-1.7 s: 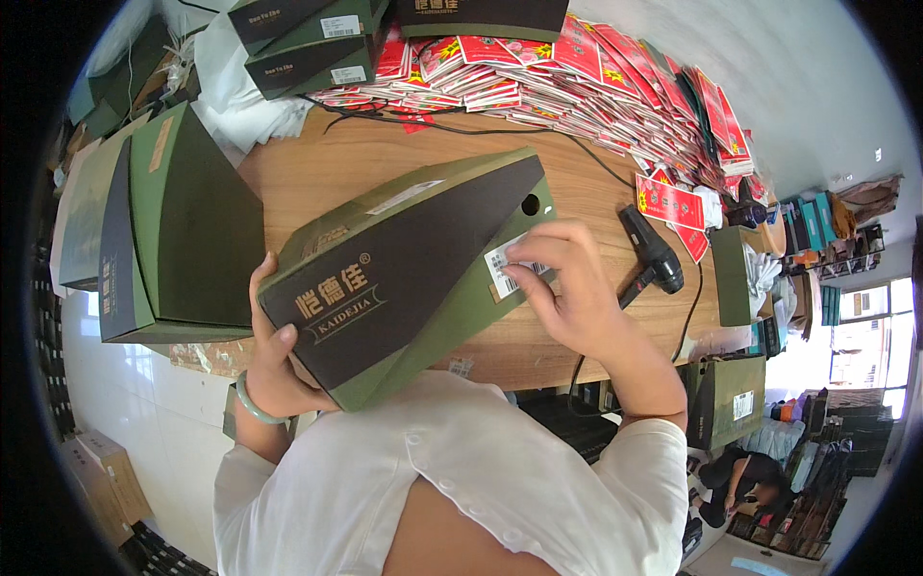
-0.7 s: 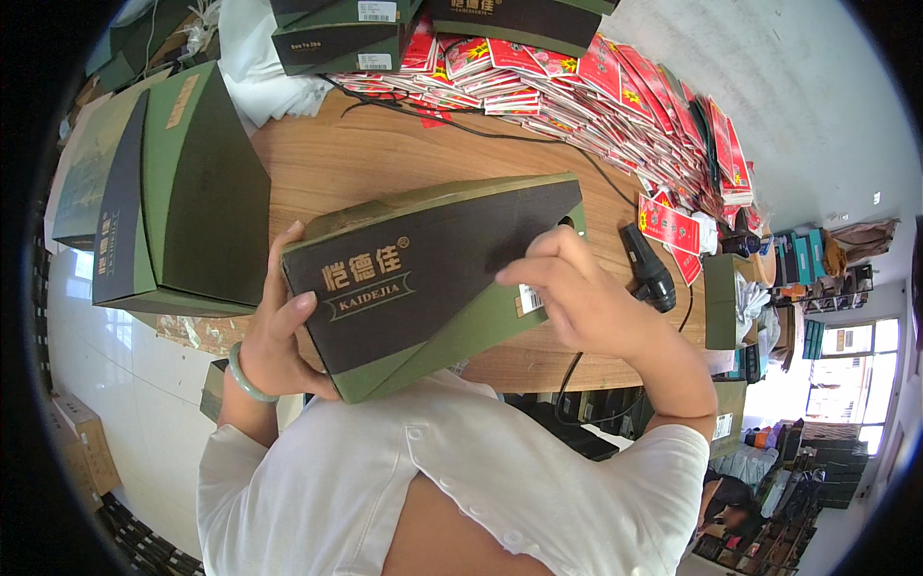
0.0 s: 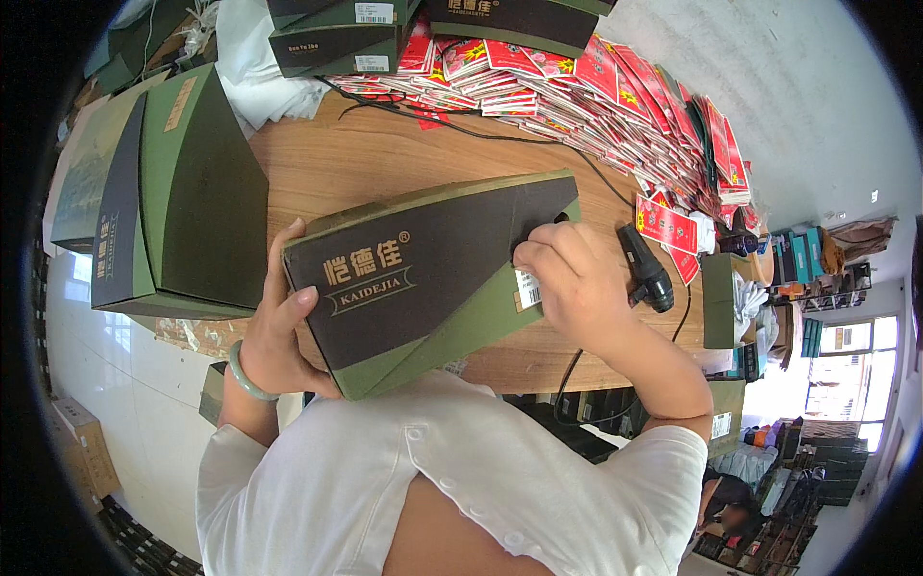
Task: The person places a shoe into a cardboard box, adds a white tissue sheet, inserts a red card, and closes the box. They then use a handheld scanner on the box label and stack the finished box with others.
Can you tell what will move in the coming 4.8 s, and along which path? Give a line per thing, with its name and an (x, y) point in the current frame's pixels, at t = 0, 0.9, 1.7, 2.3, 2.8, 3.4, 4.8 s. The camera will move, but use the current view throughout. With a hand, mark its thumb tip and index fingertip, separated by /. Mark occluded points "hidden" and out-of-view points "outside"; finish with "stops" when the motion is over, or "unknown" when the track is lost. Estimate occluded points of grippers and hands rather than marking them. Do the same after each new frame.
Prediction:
green and black KAIDEJIA shoebox with finger hole: (430, 281) (430, 280) (429, 285) (432, 283) (417, 247) (87, 415) hidden
white barcode label: (529, 288) (536, 290) (561, 293) (598, 284) (636, 257) (598, 229) (482, 373)
left hand: (358, 403)/(316, 283) (351, 402)/(311, 274) (345, 405)/(298, 259) (342, 392)/(294, 236) (346, 371)/(282, 268) (171, 552)/(104, 452) (141, 336)/(74, 297)
right hand: (538, 277)/(523, 256) (550, 270)/(539, 262) (567, 276)/(569, 291) (609, 261)/(619, 268) (636, 274)/(648, 233) (565, 244)/(593, 207) (479, 374)/(503, 341)

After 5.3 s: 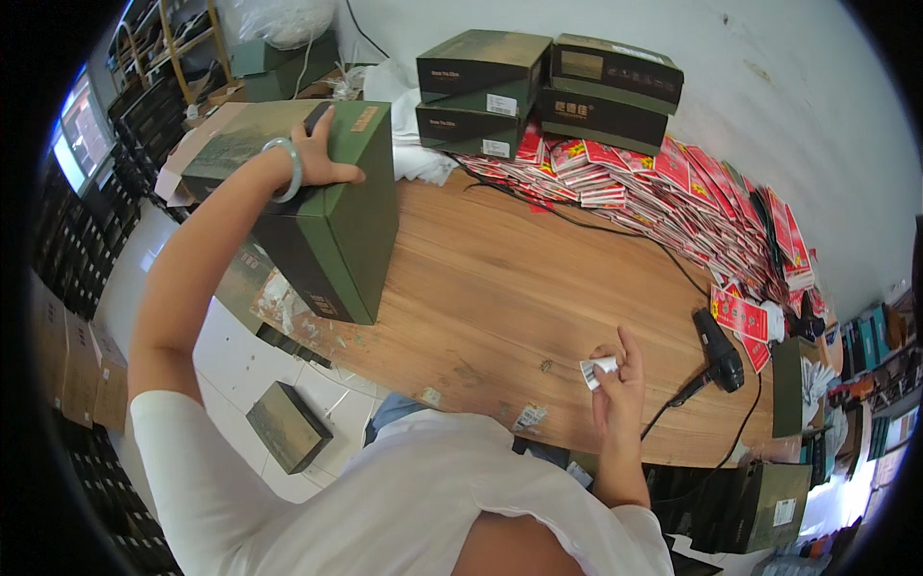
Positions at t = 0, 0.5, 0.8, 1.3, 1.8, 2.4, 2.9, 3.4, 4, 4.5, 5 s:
white barcode label: (597, 372) (634, 316) (586, 316) (569, 312) (558, 304) (559, 293) (558, 303) (561, 304) (547, 309) (552, 310) (559, 306)
green and black KAIDEJIA shoebox: (335, 213) (469, 272) (489, 296) (488, 285) (485, 283) (489, 280) (486, 272) (497, 271) stops
left hand: (357, 179)/(328, 107) (401, 322)/(492, 210) (431, 345)/(527, 260) (452, 354)/(527, 334) (460, 354)/(527, 327) (470, 359)/(536, 321) (476, 346)/(506, 316) (477, 332)/(499, 303) (473, 313)/(488, 298) (479, 299)/(489, 284) (477, 299)/(486, 284)
right hand: (596, 370)/(617, 330) (624, 309)/(629, 252) (583, 324)/(579, 260) (563, 320)/(566, 259) (577, 311)/(560, 239) (528, 394)/(580, 278) (488, 375)/(562, 283) (555, 374)/(631, 263) (482, 380)/(569, 285) (498, 385)/(580, 288) (529, 383)/(598, 288)

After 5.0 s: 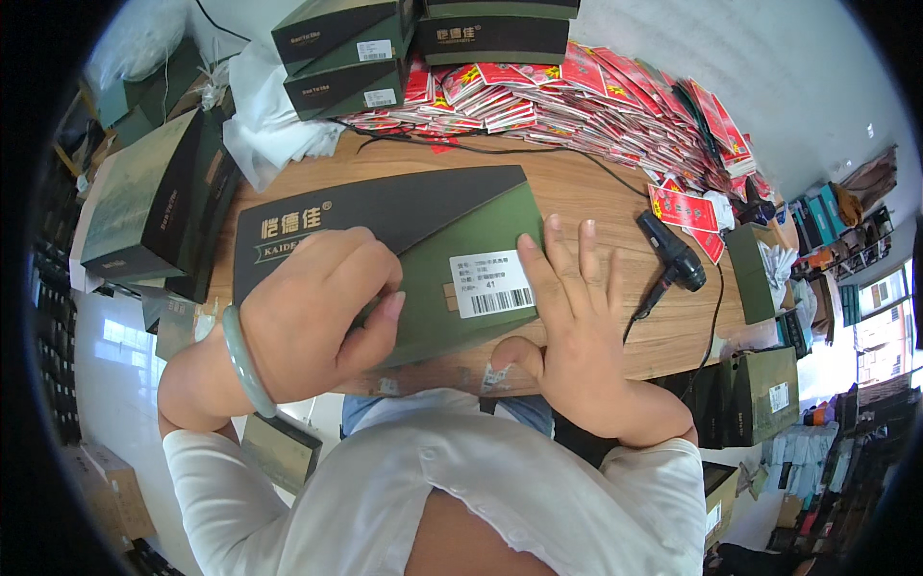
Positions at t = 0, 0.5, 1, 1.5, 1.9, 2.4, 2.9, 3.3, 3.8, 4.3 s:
white barcode label: (492, 282) (492, 282) (499, 264) (505, 302) (467, 398) hidden hidden hidden hidden (650, 145)
green and black KAIDEJIA shoebox: (397, 264) (385, 287) (382, 272) (404, 262) (403, 303) (413, 291) (417, 288) (451, 288) (626, 172) (625, 77)
green Dun Yu Zhe shoebox: (151, 194) (151, 194) (151, 194) (151, 194) (151, 194) (148, 197) (170, 200) (243, 236) (321, 254) (338, 265)
left hand: (384, 305)/(387, 287) (322, 257)/(311, 240) (236, 323)/(268, 278) (273, 309)/(283, 247) (314, 356)/(332, 332) (132, 207)/(160, 222) (148, 292)/(176, 250) (205, 390)/(222, 339) (260, 366)/(293, 333) (287, 371)/(307, 347)
right hand: (480, 365)/(530, 237) (438, 368)/(472, 242) (538, 247)/(501, 237) (556, 291)/(544, 248) (528, 338)/(494, 330) (503, 354)/(486, 346) (498, 356)/(477, 348) (533, 360)/(506, 352) (673, 270)/(660, 253) (704, 113)/(697, 113)

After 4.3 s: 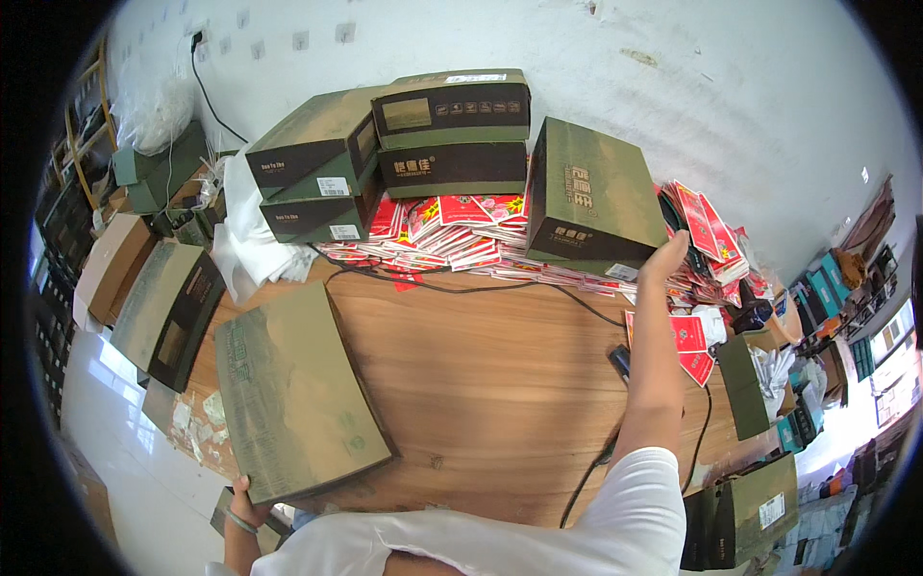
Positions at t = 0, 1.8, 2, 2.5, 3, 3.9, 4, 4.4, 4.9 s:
white barcode label: (623, 272) (618, 227) stops
green and black KAIDEJIA shoebox: (594, 199) (580, 186) stops
green Dun Yu Zhe shoebox: (300, 392) (374, 394) (394, 385) (435, 378) (484, 388) (483, 393) (485, 388) (490, 384) (493, 375)
left hand: (242, 478)/(266, 459) (300, 449)/(331, 447) (316, 439)/(347, 436) (361, 418)/(385, 417) (447, 436)/(448, 390) (491, 446)/(497, 405) (494, 443)/(498, 401) (509, 431)/(511, 390) (559, 495)/(572, 462)
right hand: (680, 227)/(676, 226) (647, 410)/(667, 399) (611, 397)/(635, 388) (544, 540)/(557, 538) (508, 538)/(502, 541) (487, 533)/(489, 545) (489, 531)/(489, 542) (499, 529)/(495, 538) (508, 536)/(506, 542)

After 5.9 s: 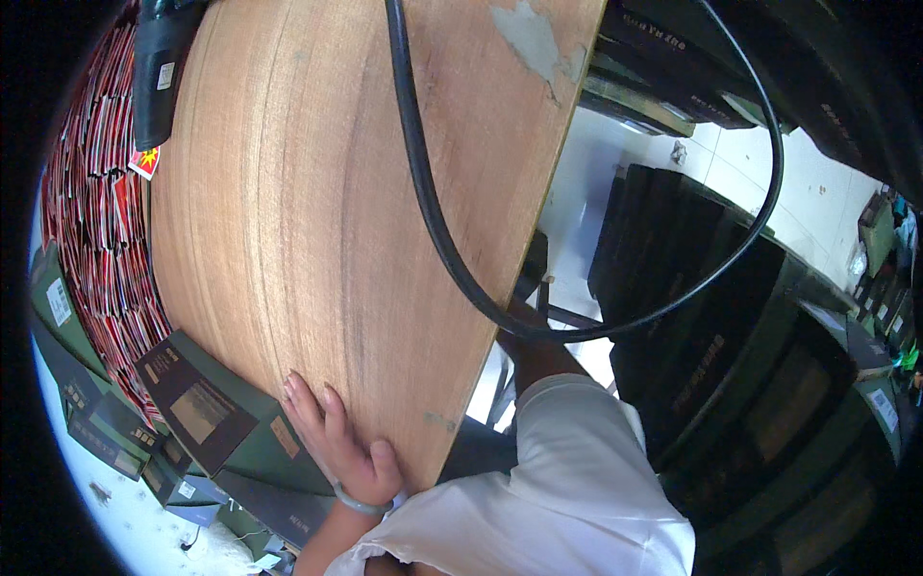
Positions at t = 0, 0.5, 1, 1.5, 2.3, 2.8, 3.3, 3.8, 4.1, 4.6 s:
green Dun Yu Zhe shoebox: (231, 432) (231, 432) (231, 432) (231, 432) (231, 432) (231, 432) (231, 432) (221, 430) (215, 355) (212, 310)
green Dun Yu Zhe shoebox with shipping label: (531, 266) (522, 261) (537, 289) outside outside outside outside (328, 573) (317, 568) (311, 556)
left hand: (380, 439)/(323, 379) (377, 439)/(317, 380) (390, 415)/(333, 357) (403, 380)/(354, 333) (381, 501)/(352, 465) outside/(333, 568) outside/(342, 568) (361, 554)/(353, 536) (340, 550)/(331, 530) (320, 522)/(313, 500)
right hand: (462, 255)/(460, 221) (466, 256)/(454, 219) (477, 223)/(503, 197) (519, 288)/(628, 281) (530, 533)/(717, 462) unknown

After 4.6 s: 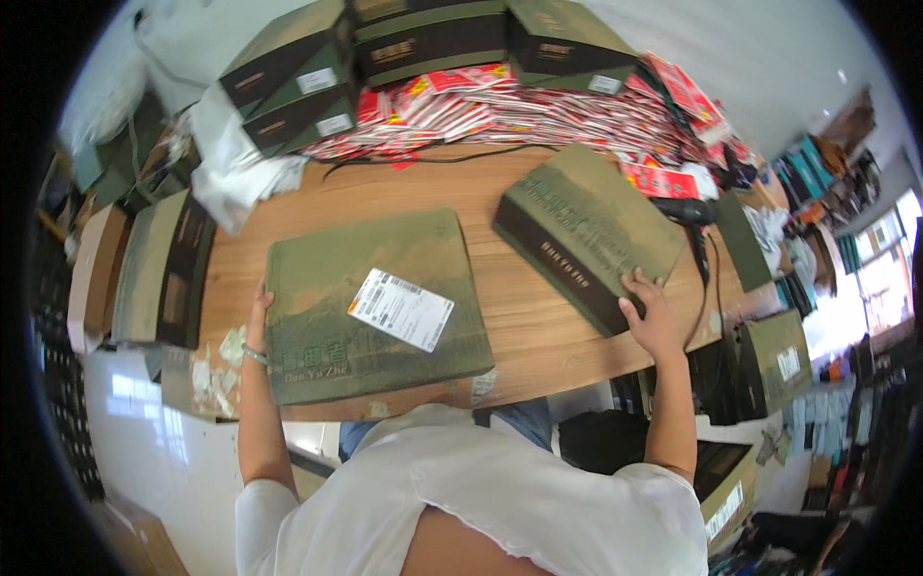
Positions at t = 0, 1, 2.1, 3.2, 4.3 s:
green Dun Yu Zhe shoebox: (588, 235) (746, 250) (312, 331) (295, 291) (297, 293)
green Dun Yu Zhe shoebox with shipping label: (378, 305) (462, 267) (523, 253) stops
left hand: (269, 290)/(277, 274) (390, 294)/(377, 267) (220, 378)/(234, 369) (225, 397)/(220, 371) (401, 373)/(422, 343)
right hand: (621, 303)/(631, 280) (778, 377)/(764, 351) (428, 312)/(421, 320) (376, 93)/(387, 96) (542, 324)/(541, 319)

